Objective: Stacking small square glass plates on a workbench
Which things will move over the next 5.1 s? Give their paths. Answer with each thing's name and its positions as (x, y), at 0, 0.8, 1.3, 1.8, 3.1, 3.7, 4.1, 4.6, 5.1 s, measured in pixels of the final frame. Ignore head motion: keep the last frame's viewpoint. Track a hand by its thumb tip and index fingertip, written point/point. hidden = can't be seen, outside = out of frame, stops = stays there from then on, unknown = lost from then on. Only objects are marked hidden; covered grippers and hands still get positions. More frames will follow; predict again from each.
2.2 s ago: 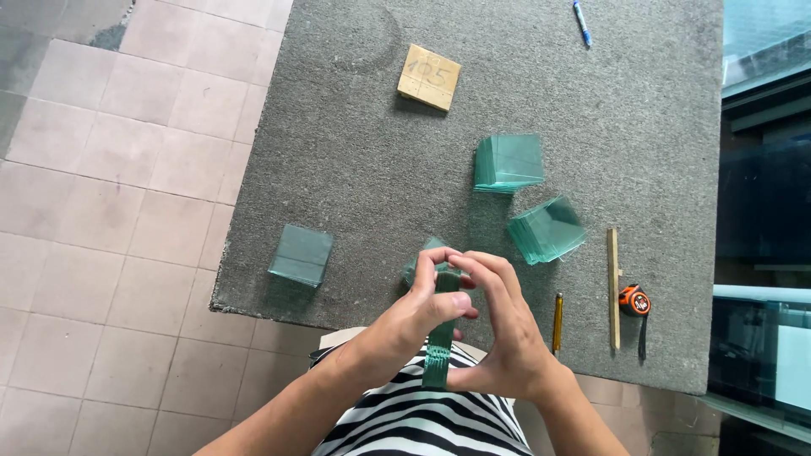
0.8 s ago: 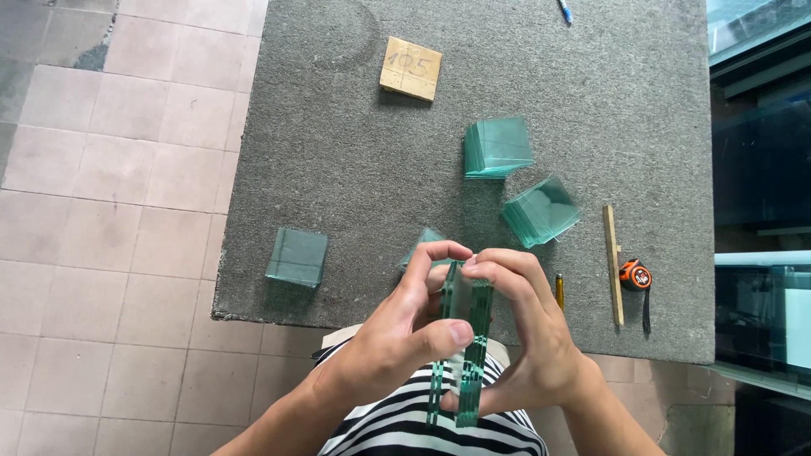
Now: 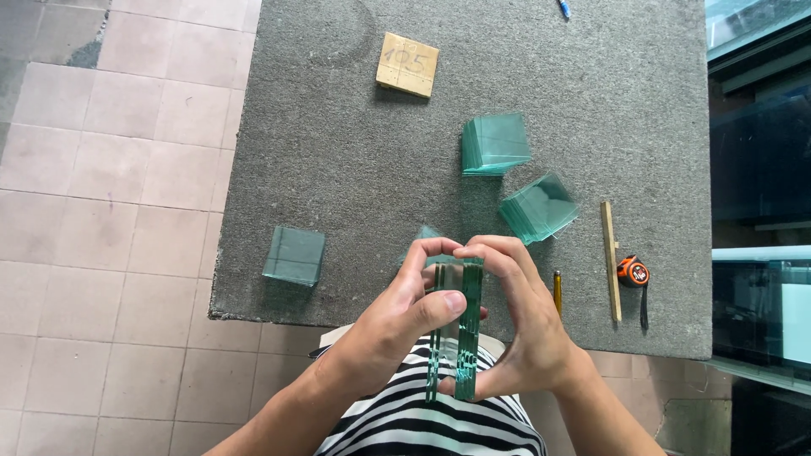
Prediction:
thin bunch of square glass plates: (455, 329) (438, 263) (442, 263) hidden hidden hidden hidden hidden hidden
stack of square green glass plates: (426, 246) (426, 246) (426, 246) (494, 271) (442, 258) (461, 249) (511, 246) (519, 247) (519, 247)
left hand: (457, 297)/(463, 254) (382, 251)/(350, 222) (463, 261)/(428, 210) (469, 263)/(437, 216) (380, 250)/(397, 267) (409, 225)/(431, 238) (466, 212)/(488, 226) (492, 260)/(467, 238) (529, 271)/(536, 224)
right hand: (439, 387)/(464, 253) (431, 288)/(456, 233) (455, 279)/(484, 241) (470, 258)/(477, 264) (440, 213)/(443, 240) (443, 218)/(443, 232) (492, 222)/(497, 229) (536, 250)/(543, 238) (544, 242)/(548, 211)

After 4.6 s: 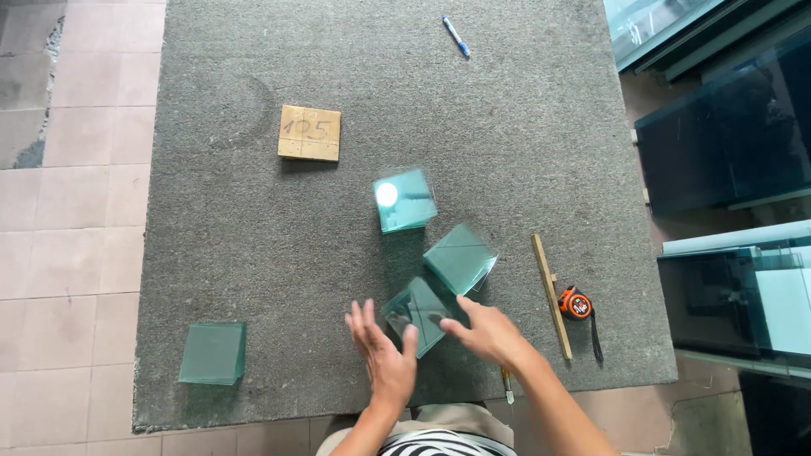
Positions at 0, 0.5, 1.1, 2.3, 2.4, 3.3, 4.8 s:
short stack of square glass plates: (213, 353) (213, 353) (213, 353) (213, 353) (213, 353) (213, 353) (216, 337)
left hand: (402, 329)/(375, 309) (448, 330)/(441, 284) (454, 330)/(448, 284) (442, 249)/(435, 217) (444, 251)/(435, 219) (437, 257)/(451, 227) (246, 343)/(192, 317)
right hand: (442, 313)/(457, 293) (460, 296)/(456, 264) (457, 293)/(456, 265) (439, 254)/(448, 223) (440, 255)/(448, 222) (450, 253)/(463, 208) (558, 301)/(552, 304)

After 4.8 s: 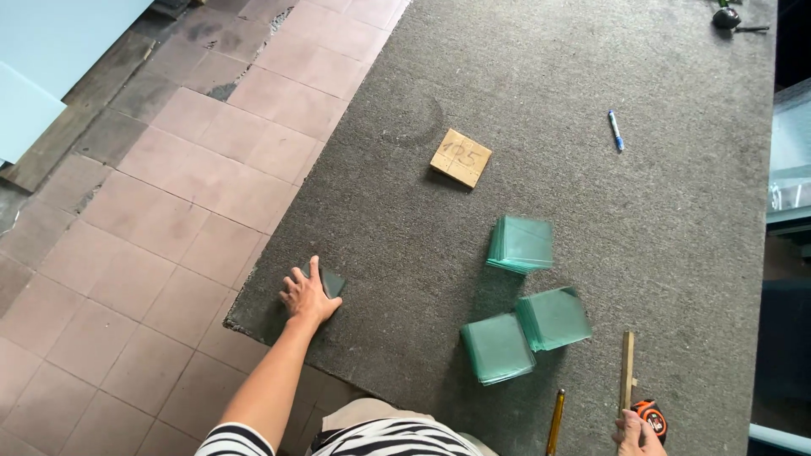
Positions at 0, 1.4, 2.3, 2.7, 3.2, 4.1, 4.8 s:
short stack of square glass plates: (322, 284) (459, 432) outside (498, 446) (502, 450) (504, 443) outside
left hand: (341, 301)/(314, 259) (469, 441)/(488, 369) outside/(530, 383) (517, 448)/(527, 376) (519, 453)/(530, 378) (521, 442)/(517, 375) (519, 439)/(527, 391)
right hand: (633, 410)/(624, 411) outside/(496, 374) outside/(537, 396) outside/(535, 377) outside/(539, 380) outside/(549, 379) outside/(556, 395)

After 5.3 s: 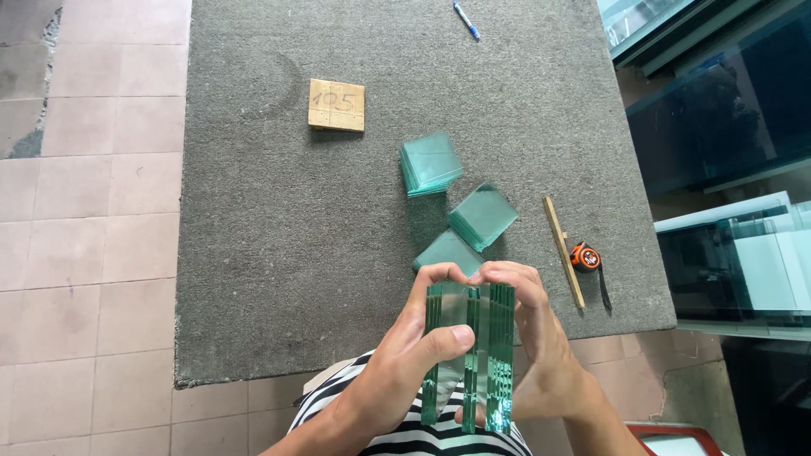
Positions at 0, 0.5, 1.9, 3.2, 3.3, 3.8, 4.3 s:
short stack of square glass plates: (469, 355) (466, 355) (470, 357) (470, 362) (470, 362) (476, 365) (452, 335)
left hand: (462, 333)/(465, 289) (459, 332)/(468, 289) (475, 345)/(465, 294) (484, 349)/(467, 299) (485, 350)/(467, 298) (494, 357)/(472, 302) (434, 315)/(437, 304)
right hand: (468, 423)/(490, 277) (467, 420)/(491, 279) (466, 422)/(496, 280) (465, 431)/(492, 281) (465, 431)/(492, 282) (467, 435)/(499, 288) (465, 379)/(476, 279)

